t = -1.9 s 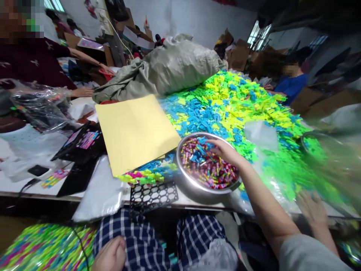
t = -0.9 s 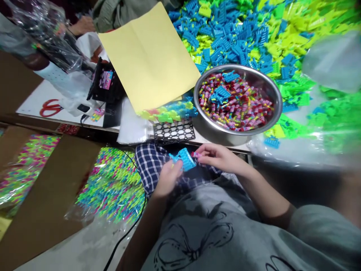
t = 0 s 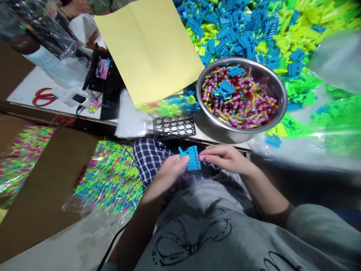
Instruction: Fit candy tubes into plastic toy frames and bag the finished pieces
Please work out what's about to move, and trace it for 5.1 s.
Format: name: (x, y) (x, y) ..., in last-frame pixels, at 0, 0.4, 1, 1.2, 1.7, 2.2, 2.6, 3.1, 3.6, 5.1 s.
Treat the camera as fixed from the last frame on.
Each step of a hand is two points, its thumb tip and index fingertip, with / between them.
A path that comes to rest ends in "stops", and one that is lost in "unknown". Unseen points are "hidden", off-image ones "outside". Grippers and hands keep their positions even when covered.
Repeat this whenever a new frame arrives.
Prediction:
blue plastic toy frame: (191, 158) (193, 160) (187, 160) (189, 160) (187, 160) (186, 160) (186, 159) (174, 148) (174, 130) hidden
pink candy tube: (202, 158) (206, 159) (199, 163) (201, 163) (199, 162) (198, 161) (198, 159) (187, 146) (174, 140) hidden
left hand: (190, 157)/(190, 165) (192, 158)/(193, 165) (193, 162)/(191, 158) (195, 161)/(192, 159) (189, 157)/(189, 158) (188, 156)/(190, 156) (188, 154)/(190, 156) (161, 142)/(175, 147) (154, 141)/(158, 144) (168, 146)/(170, 150)
right hand: (205, 161)/(197, 159) (207, 162)/(199, 160) (201, 166)/(194, 165) (203, 166)/(196, 166) (200, 164)/(193, 163) (198, 167)/(185, 151) (197, 165)/(185, 151) (191, 149)/(191, 147) (169, 148)/(176, 144) (168, 135)/(169, 137)

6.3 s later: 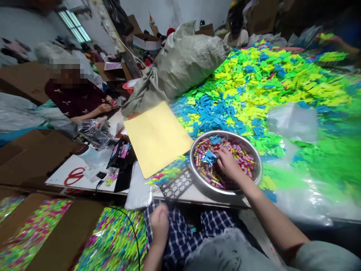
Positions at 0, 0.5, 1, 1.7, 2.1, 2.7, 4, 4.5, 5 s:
blue plastic toy frame: (209, 157) (207, 160) (187, 192) (183, 200) (184, 207) (191, 213) outside (205, 268) (196, 245)
pink candy tube: hidden hidden hidden (195, 198) (201, 197) (202, 204) outside (219, 260) (209, 236)
left hand: (164, 210)/(165, 218) (177, 205)/(178, 214) unknown
right hand: (218, 158)/(214, 152) (212, 162)/(211, 157) (201, 187)/(196, 187) (196, 193)/(198, 193) (202, 192)/(203, 192) (201, 203)/(205, 200) outside/(226, 270) (221, 260)/(222, 254) (208, 234)/(211, 231)

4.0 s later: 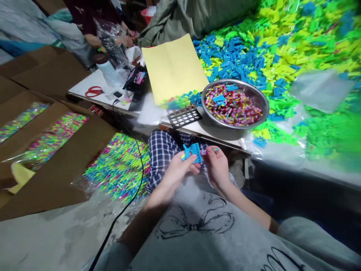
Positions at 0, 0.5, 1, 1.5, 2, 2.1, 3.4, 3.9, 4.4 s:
blue plastic toy frame: (193, 154) (192, 149) (188, 140) (186, 137) (182, 128) (180, 124) hidden (164, 109) (167, 110)
pink candy tube: (206, 151) (204, 147) (200, 138) (198, 136) (186, 132) (183, 131) hidden hidden hidden
left hand: (198, 155)/(196, 155) (196, 151)/(197, 152) (191, 141)/(194, 143) (192, 140)/(192, 142) (179, 132)/(181, 132) (182, 134)/(180, 132) unknown
right hand: (208, 149)/(208, 150) (206, 144)/(207, 146) (200, 135)/(202, 137) (197, 135)/(200, 135) (189, 130)/(188, 137) (184, 128)/(181, 135) unknown

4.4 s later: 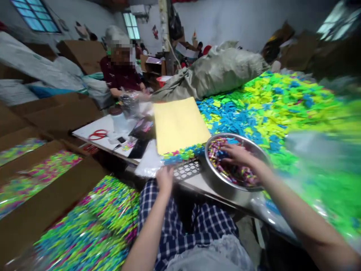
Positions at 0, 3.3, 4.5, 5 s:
neon yellow plastic toy frame: hidden hidden (169, 229) (142, 220)
pink candy tube: hidden hidden (197, 218) (174, 223)
left hand: (172, 167)/(170, 170) (175, 233)/(182, 232) (170, 232)/(168, 230) (141, 216)/(146, 220)

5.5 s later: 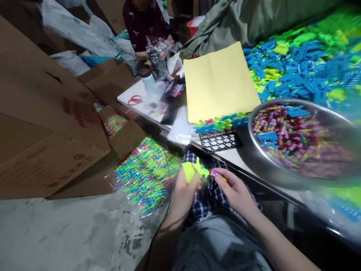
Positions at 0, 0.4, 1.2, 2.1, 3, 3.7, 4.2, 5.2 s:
neon yellow plastic toy frame: (195, 170) (204, 172) (202, 169) (204, 165) (189, 172) (194, 175) (200, 172) (202, 173)
pink candy tube: (215, 175) (224, 172) (212, 180) (213, 177) (202, 183) (202, 185) (209, 182) (215, 186)
left hand: (197, 174)/(195, 170) (208, 176)/(205, 172) (205, 170)/(209, 171) (207, 168)/(209, 169) (190, 166)/(193, 158) (195, 168)/(197, 158) (202, 166)/(202, 157) (207, 167)/(205, 157)
right hand: (216, 176)/(210, 172) (220, 174)/(217, 170) (210, 184)/(207, 176) (214, 181)/(208, 173) (206, 188)/(199, 182) (203, 190)/(198, 180) (209, 187)/(204, 178) (212, 185)/(208, 179)

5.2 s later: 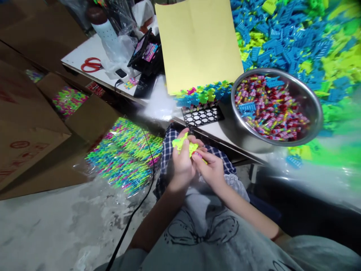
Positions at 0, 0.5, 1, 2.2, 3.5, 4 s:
neon yellow plastic toy frame: (186, 145) hidden hidden (225, 113) hidden hidden
black perforated plastic rack: (203, 115) (203, 115) (203, 115) (203, 115) (196, 115) (202, 115)
right hand: (196, 156)/(192, 152) (185, 157)/(185, 154) (188, 159)/(192, 151) (218, 116)/(217, 114) (217, 111)/(214, 110) (223, 128)/(222, 116)

